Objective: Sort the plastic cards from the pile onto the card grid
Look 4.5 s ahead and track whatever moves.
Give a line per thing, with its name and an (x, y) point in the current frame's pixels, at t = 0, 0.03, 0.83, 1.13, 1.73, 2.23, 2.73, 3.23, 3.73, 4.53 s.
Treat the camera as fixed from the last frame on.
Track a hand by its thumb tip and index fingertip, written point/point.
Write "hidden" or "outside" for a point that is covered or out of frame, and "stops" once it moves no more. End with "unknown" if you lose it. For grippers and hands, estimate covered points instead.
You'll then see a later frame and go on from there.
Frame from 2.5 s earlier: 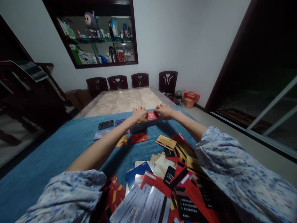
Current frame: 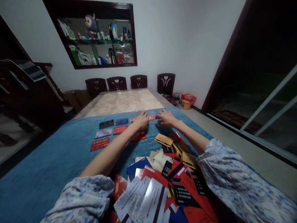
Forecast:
gold card stack: (164, 140) (164, 140) (164, 140) (163, 140) (161, 138) (159, 139) (155, 143) (153, 146) (152, 146) (154, 140)
left hand: (146, 124)/(149, 120) (146, 125)/(149, 121) (146, 142)/(150, 139) (149, 145)/(152, 142) (152, 151)/(154, 148) (151, 149)/(154, 146) (150, 149)/(151, 147) (151, 150)/(151, 150) (145, 148)/(147, 150) (142, 140)/(147, 141)
right hand: (159, 122)/(156, 119) (160, 122)/(157, 120) (166, 134)/(164, 135) (163, 138)/(162, 140) (162, 141)/(162, 136) (161, 144)/(162, 142) (158, 148)/(157, 146) (155, 153)/(153, 148) (156, 152)/(153, 148) (161, 140)/(154, 134)

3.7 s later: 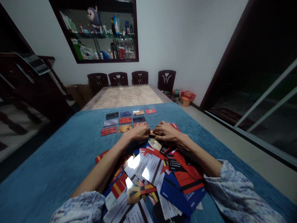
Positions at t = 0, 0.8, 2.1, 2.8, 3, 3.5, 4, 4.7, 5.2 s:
gold card stack: (152, 134) (154, 129) (152, 129) (152, 129) (153, 128) (152, 129) (150, 126) (142, 114) (139, 111)
left hand: (146, 135)/(148, 137) (144, 128)/(148, 129) (145, 130)/(148, 127) (147, 133)/(149, 128) (147, 133)/(148, 127) (149, 134)/(147, 128) (147, 131)/(146, 128) (138, 119)/(139, 116) (134, 117)/(136, 115)
right hand: (155, 137)/(153, 135) (160, 129)/(154, 124) (157, 131)/(154, 125) (156, 133)/(154, 124) (157, 132)/(154, 125) (153, 133)/(153, 126) (155, 131)/(154, 126) (147, 117)/(147, 115) (144, 115)/(144, 114)

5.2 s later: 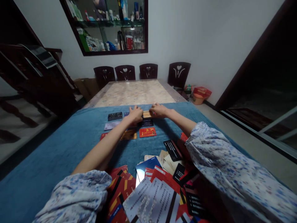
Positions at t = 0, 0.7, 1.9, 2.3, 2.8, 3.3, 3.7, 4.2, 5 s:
black card stack: (172, 150) (172, 150) (172, 150) (172, 150) (170, 142) (171, 143) (170, 144) (166, 151) (162, 145)
right hand: (151, 117)/(151, 115) (151, 116)/(150, 115) (151, 115)/(150, 111) (162, 125)/(158, 122) (166, 145)/(167, 139) (164, 145)/(167, 139) (163, 146)/(167, 140) (164, 136)/(168, 140) (162, 134)/(161, 137)

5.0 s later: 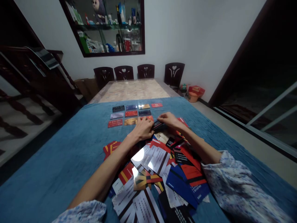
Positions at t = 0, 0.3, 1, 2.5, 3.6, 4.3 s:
black card stack: (158, 126) (154, 124) (149, 124) (149, 123) (142, 119) (126, 111)
left hand: (153, 131)/(153, 128) (146, 124)/(148, 126) (140, 124)/(144, 123) (143, 129)/(144, 123) (138, 125)/(139, 120) (121, 117)/(123, 112)
right hand: (158, 119)/(158, 122) (157, 116)/(157, 122) (155, 122)/(151, 121) (155, 128)/(151, 119) (149, 124)/(147, 118) (133, 116)/(132, 111)

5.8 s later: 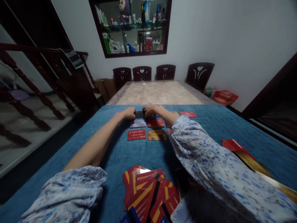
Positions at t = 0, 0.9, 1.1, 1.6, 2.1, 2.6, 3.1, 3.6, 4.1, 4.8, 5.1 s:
silver-white card stack: (183, 212) (183, 212) (183, 212) (183, 212) (183, 212) (183, 212) (191, 189) (185, 173) (178, 159) stops
right hand: (146, 118)/(145, 114) (146, 120)/(144, 112) (147, 119)/(144, 110) (157, 120)/(156, 121) (169, 134)/(168, 135) (181, 153)/(181, 153) (200, 176)/(198, 174) (202, 174)/(197, 172) (205, 194)/(194, 175) (203, 187)/(195, 176) (205, 186)/(199, 181)

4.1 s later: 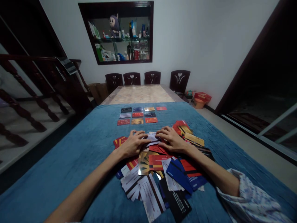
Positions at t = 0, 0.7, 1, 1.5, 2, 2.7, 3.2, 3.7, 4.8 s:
silver-white card stack: (153, 138) (152, 138) (152, 138) (152, 135) (150, 136) (150, 134) (149, 134) (148, 133) (139, 131)
left hand: (144, 145)/(152, 142) (146, 145)/(148, 146) (149, 146)/(148, 145) (147, 140)/(149, 140) (141, 137)/(147, 132) (142, 140)/(147, 130) (142, 140)/(145, 128) (141, 139)/(144, 129) (133, 137)/(135, 128)
right hand: (158, 144)/(154, 138) (158, 143)/(156, 140) (158, 141)/(157, 141) (159, 138)/(156, 136) (159, 133)/(155, 133) (158, 136)/(153, 128) (157, 137)/(153, 127) (155, 139)/(151, 128) (145, 136)/(143, 127)

